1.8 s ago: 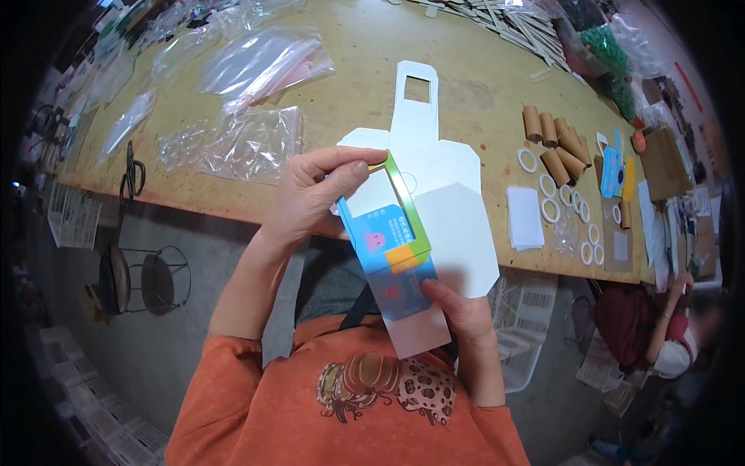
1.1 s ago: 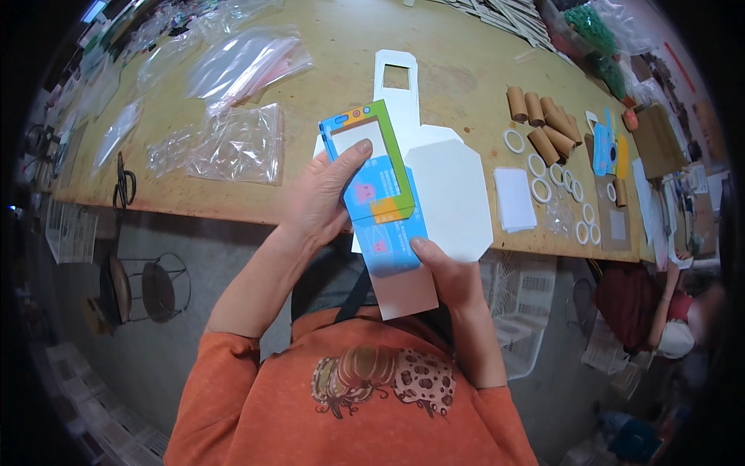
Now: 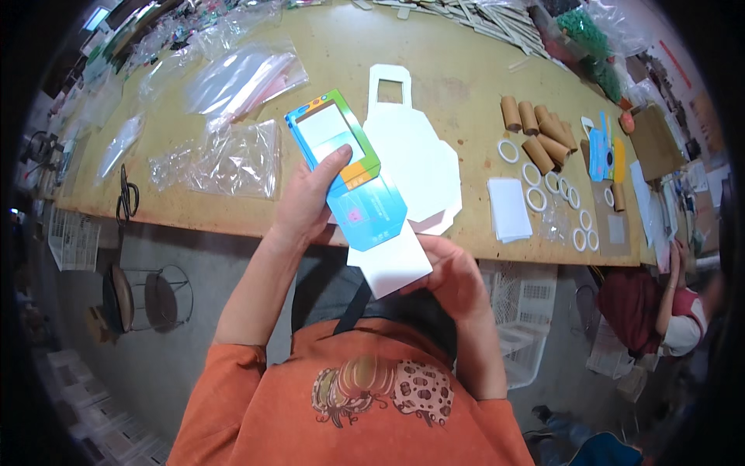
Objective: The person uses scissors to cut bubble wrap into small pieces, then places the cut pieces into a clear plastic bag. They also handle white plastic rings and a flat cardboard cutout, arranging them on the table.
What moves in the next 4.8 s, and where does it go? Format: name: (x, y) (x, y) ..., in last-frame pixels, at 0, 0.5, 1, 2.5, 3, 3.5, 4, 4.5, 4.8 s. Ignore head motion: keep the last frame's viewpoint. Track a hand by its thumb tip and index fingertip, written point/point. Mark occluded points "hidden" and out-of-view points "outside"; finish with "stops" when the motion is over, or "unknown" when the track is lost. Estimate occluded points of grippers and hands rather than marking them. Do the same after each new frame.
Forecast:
colorful printed cardboard camera cutout: (367, 192) (369, 191) (375, 202) (421, 312) (416, 308) (411, 307) (395, 246) (415, 169) (423, 178)
left hand: (346, 149)/(359, 143) (364, 178)/(374, 167) (372, 201)/(381, 181) (396, 292)/(421, 302) (401, 283)/(423, 282) (409, 271)/(429, 253) (415, 254)/(416, 232) (424, 214)/(415, 165) (364, 215)/(382, 143)
right hand: (450, 247)/(407, 234) (419, 259)/(399, 235) (485, 229)/(433, 209) (460, 221)/(422, 208) (435, 242)/(408, 220) (455, 265)/(435, 230) (428, 246)/(432, 214) (432, 226)/(419, 207) (434, 229)/(433, 203)

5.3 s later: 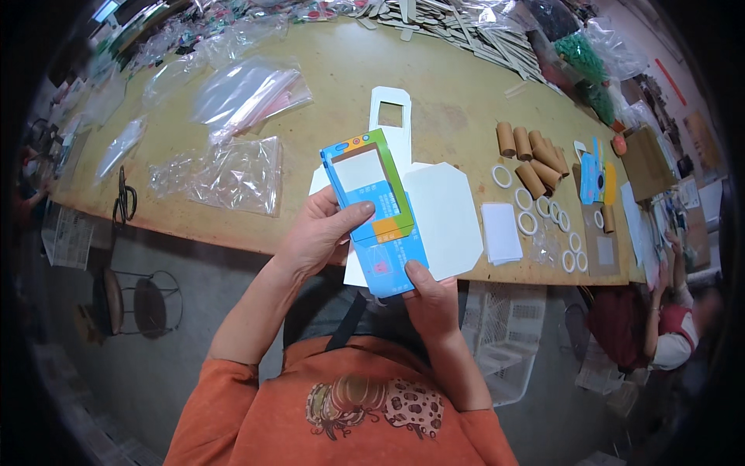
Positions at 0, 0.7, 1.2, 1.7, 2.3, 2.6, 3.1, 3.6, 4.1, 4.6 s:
colorful printed cardboard camera cutout: (390, 221) (385, 262) (371, 266) (380, 264) (422, 252) (408, 263) (400, 265) (400, 262) (405, 253) (385, 260)
clear zip bag with red seal: hidden hidden hidden hidden (247, 96) (255, 90) (284, 97) (405, 196) (377, 175) (377, 178)
left hand: (370, 208)/(378, 189) (385, 249)/(396, 224) (383, 248)/(388, 231) (377, 260)/(382, 245) (299, 122)/(296, 116) (261, 107)/(259, 107) (282, 123)/(285, 116) (364, 238)/(382, 219) (383, 237)/(390, 224) (380, 237)/(391, 224)
right hand: (414, 260)/(409, 232) (438, 275)/(418, 237) (413, 275)/(418, 240) (407, 261)/(401, 221) (442, 254)/(442, 227) (430, 265)/(429, 237) (415, 266)/(410, 238) (410, 258)/(407, 231) (421, 263)/(412, 237) (429, 248)/(422, 248)

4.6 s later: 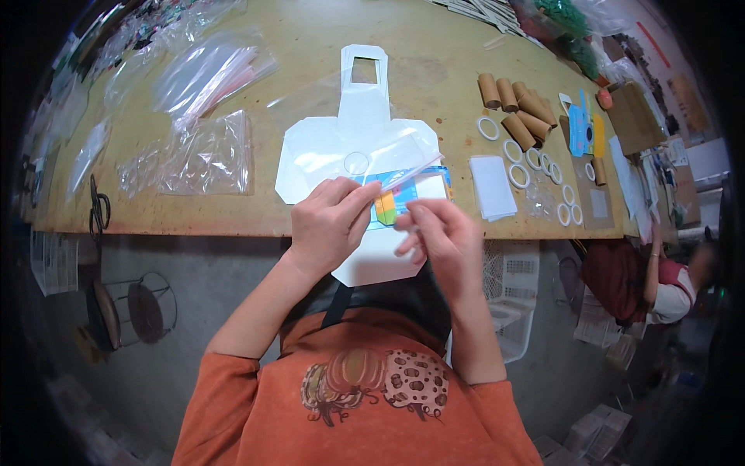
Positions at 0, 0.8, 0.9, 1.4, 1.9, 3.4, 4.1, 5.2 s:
colorful printed cardboard camera cutout: (387, 221) (387, 221) (387, 221) (389, 217) (385, 217) (371, 245) (396, 237) (423, 186)
clear zip bag with red seal: (355, 137) (378, 147) (380, 147) (374, 143) (376, 143) (289, 119) (368, 183) (310, 161)
left hand: (365, 202)/(376, 187) (377, 203)/(374, 198) (373, 191)/(368, 188) (355, 214)/(378, 194) (346, 215)/(369, 191) (262, 160)/(272, 131) (357, 240)/(362, 236) (305, 176)/(335, 166)
right hand: (420, 209)/(411, 210) (391, 201)/(386, 211) (391, 203)/(387, 213) (449, 187)/(453, 185) (423, 197)/(456, 164) (423, 268)/(415, 243) (423, 237)/(417, 204) (439, 217)/(435, 192)

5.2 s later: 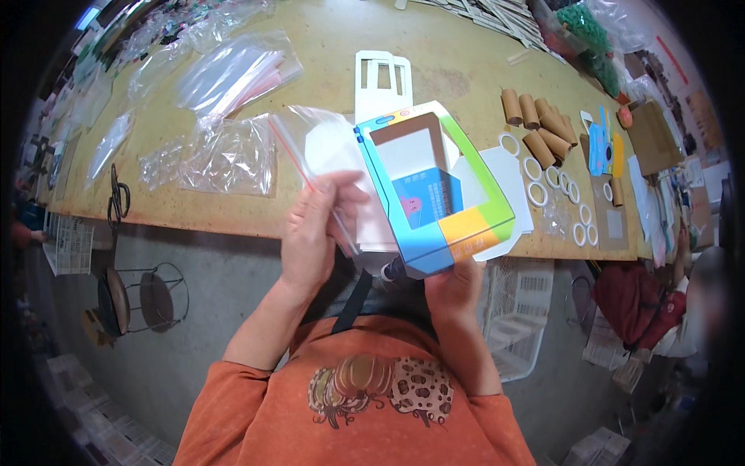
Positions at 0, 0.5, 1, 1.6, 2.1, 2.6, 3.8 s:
colorful printed cardboard camera cutout: (440, 200) (396, 218) (404, 219) (434, 234) (447, 247) (433, 251) (431, 239)
clear zip bag with red seal: (332, 169) (319, 127) (336, 124) (308, 90) (351, 156) (354, 162) (380, 160)
left hand: (326, 183)/(355, 175) (358, 180)/(365, 166) (356, 192)/(369, 173) (298, 99)/(303, 82) (370, 214)/(364, 198) (336, 182)/(335, 172) (395, 219)/(399, 208)
right hand: (455, 231)/(452, 206) (432, 233)/(430, 197) (434, 234)/(446, 201) (453, 250)/(470, 225) (466, 264)/(477, 246) (455, 265)/(467, 246) (443, 258)/(463, 237)

